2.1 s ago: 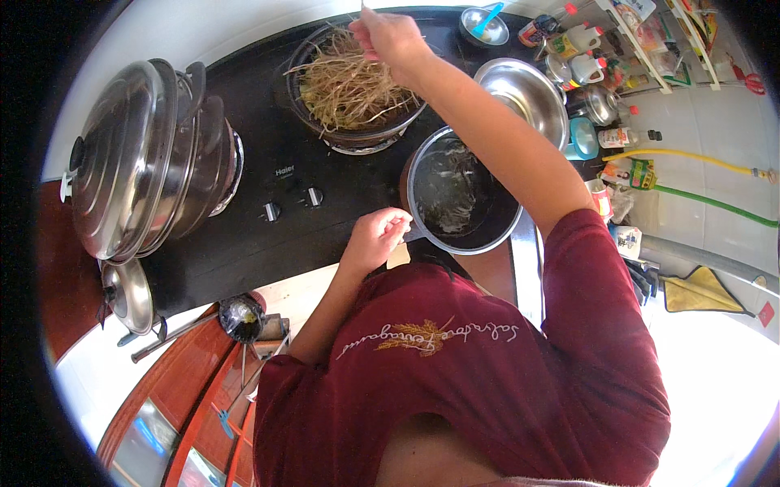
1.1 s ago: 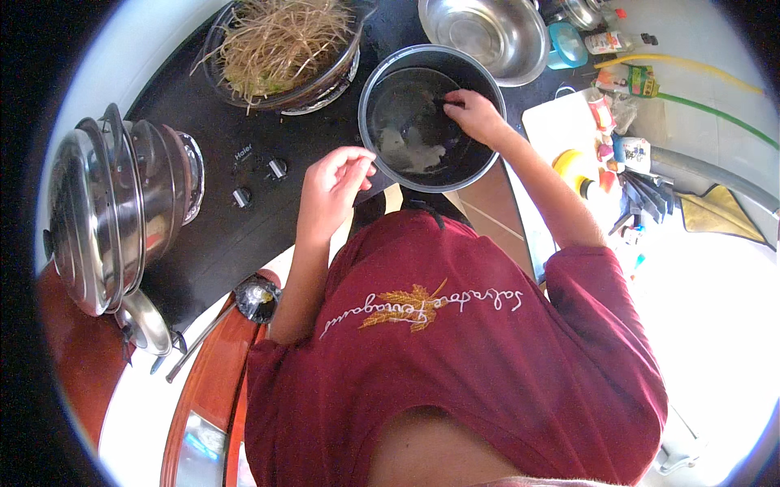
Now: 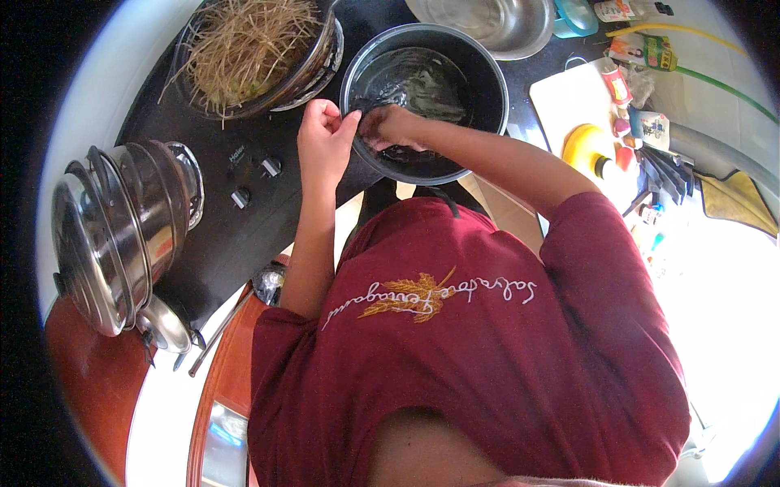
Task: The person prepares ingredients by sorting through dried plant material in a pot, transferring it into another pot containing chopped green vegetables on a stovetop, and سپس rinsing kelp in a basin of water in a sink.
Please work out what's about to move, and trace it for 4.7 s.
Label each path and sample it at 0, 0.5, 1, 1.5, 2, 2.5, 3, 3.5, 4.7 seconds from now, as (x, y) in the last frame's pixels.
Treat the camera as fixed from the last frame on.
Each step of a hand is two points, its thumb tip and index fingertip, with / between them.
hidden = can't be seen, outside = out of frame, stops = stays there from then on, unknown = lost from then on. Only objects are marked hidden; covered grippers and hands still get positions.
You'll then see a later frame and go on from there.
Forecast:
left hand: (355, 112)/(337, 116) (355, 111)/(347, 120) (354, 109)/(347, 117) (356, 108)/(349, 119) (362, 106)/(353, 116) (360, 104)/(357, 114) (350, 109)/(346, 117) (352, 109)/(348, 116) (361, 106)/(355, 115)
right hand: (365, 139)/(360, 136) (357, 122)/(353, 119) (361, 123)/(353, 118) (360, 126)/(357, 123) (299, 10)/(293, 10) (342, 0)/(340, 5) (397, 117)/(393, 106) (376, 126)/(374, 119) outside/(352, 9)

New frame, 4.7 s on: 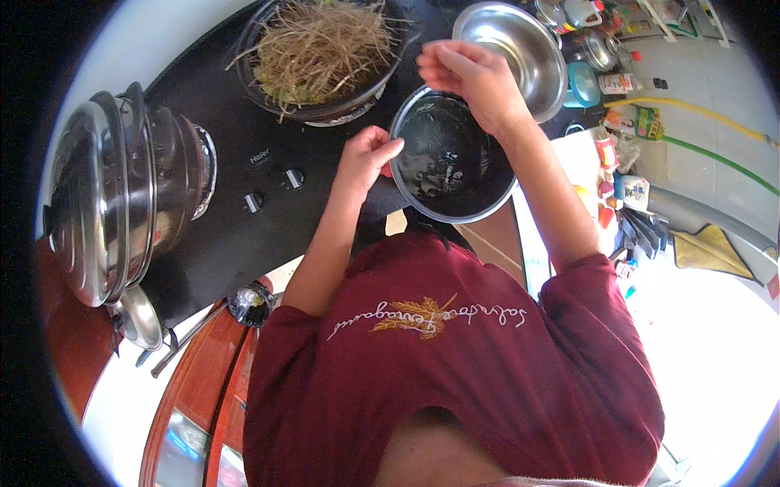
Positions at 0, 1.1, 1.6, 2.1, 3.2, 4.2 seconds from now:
right hand: (441, 46)/(425, 51) (405, 190)/(402, 189) (395, 178)/(392, 179) (394, 181)/(394, 182) (442, 93)/(438, 98) (395, 150)/(391, 137)

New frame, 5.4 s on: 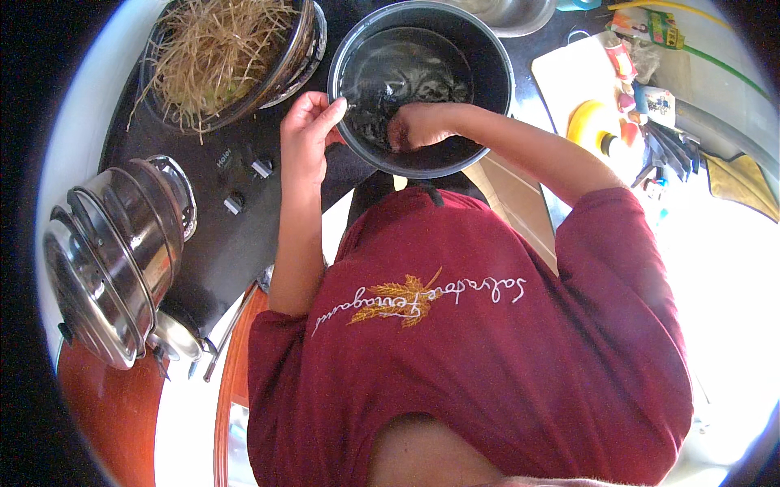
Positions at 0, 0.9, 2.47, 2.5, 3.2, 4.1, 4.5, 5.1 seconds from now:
right hand: (410, 150)/(398, 149) (384, 154)/(377, 150) (440, 97)/(444, 90) (439, 102)/(443, 96) (400, 113)/(387, 90) (389, 92)/(393, 91) (338, 5)/(330, 5) (438, 28)/(427, 25)

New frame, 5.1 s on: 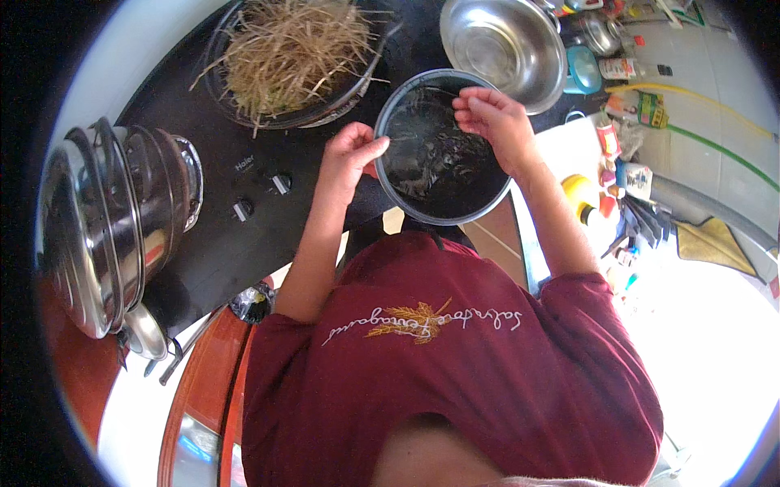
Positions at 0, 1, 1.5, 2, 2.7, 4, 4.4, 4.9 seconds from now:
black inner cooker pot: (444, 146) (447, 146) (446, 147) (445, 146) (444, 147) (443, 146) (462, 162) (558, 186)
left hand: (386, 139)/(377, 143) (384, 138)/(375, 143) (380, 140)/(370, 144) (375, 137)/(368, 140) (376, 131)/(367, 137) (367, 141)/(366, 157) (382, 156)/(386, 169) (502, 175)/(500, 187)
right hand: (471, 98)/(461, 93) (333, 70)/(349, 59) (461, 165)/(467, 152) (536, 174)/(522, 172) (484, 146)/(489, 134) (513, 138)/(512, 144) (521, 151)/(521, 161) (604, 183)/(596, 192)

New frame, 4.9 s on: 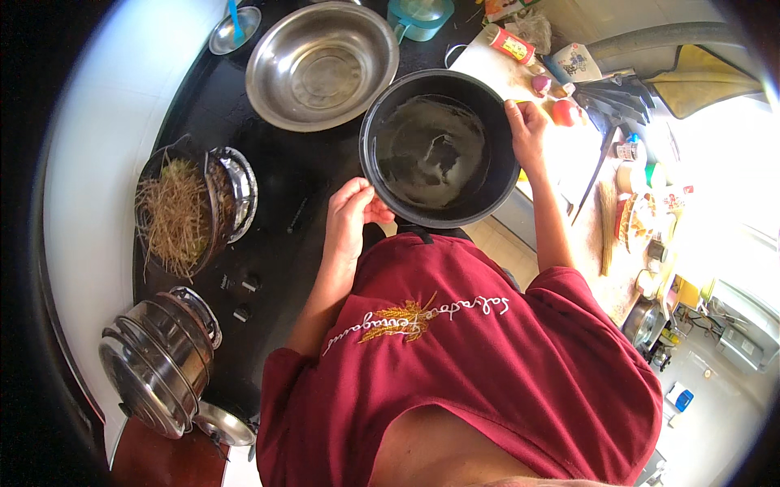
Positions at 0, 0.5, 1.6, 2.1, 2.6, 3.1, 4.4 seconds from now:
black inner cooker pot: (441, 149) (478, 94) (469, 87) stops
pile of dried plant roots: (171, 217) (171, 217) (171, 217) (170, 218) (183, 205) (181, 198) (183, 196)
left hand: (370, 185)/(377, 196) (430, 124)/(431, 124) (186, 286)/(171, 278) (197, 245)/(153, 230) (195, 229)/(166, 205) (192, 229)/(169, 200) (206, 221)/(170, 183)
right hand: (507, 101)/(512, 115) (540, 63)/(540, 71) (309, 124)/(299, 106) (178, 207)/(152, 183) (183, 206)/(171, 177) (185, 198)/(173, 175) (194, 213)/(175, 181)

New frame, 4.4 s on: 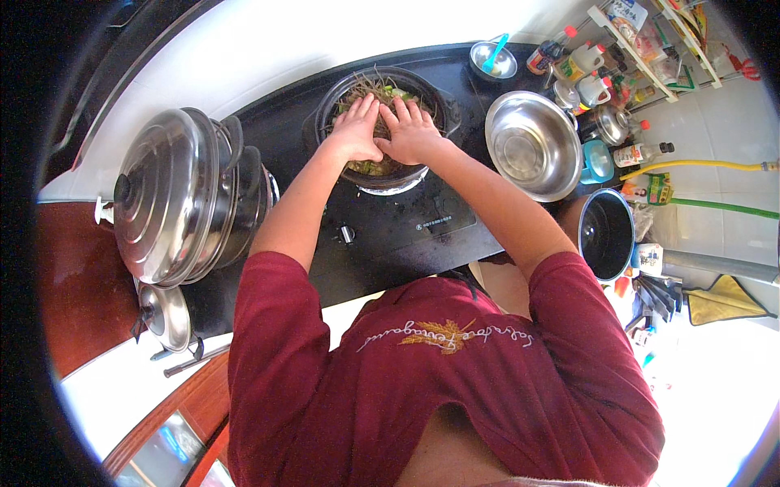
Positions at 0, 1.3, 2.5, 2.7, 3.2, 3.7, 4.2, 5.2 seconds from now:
left hand: (371, 155)/(373, 98) (377, 154)/(378, 106) (354, 127)/(377, 103) (351, 122)/(378, 101) (363, 138)/(388, 118) (372, 139)/(392, 122) (369, 151)/(390, 130) (367, 145)/(392, 121)
right hand: (376, 139)/(384, 102) (354, 114)/(363, 94) (403, 138)/(395, 119) (398, 141)/(393, 118) (395, 134)/(401, 118) (398, 120)/(406, 113) (395, 127)/(399, 116) (414, 142)/(411, 138)

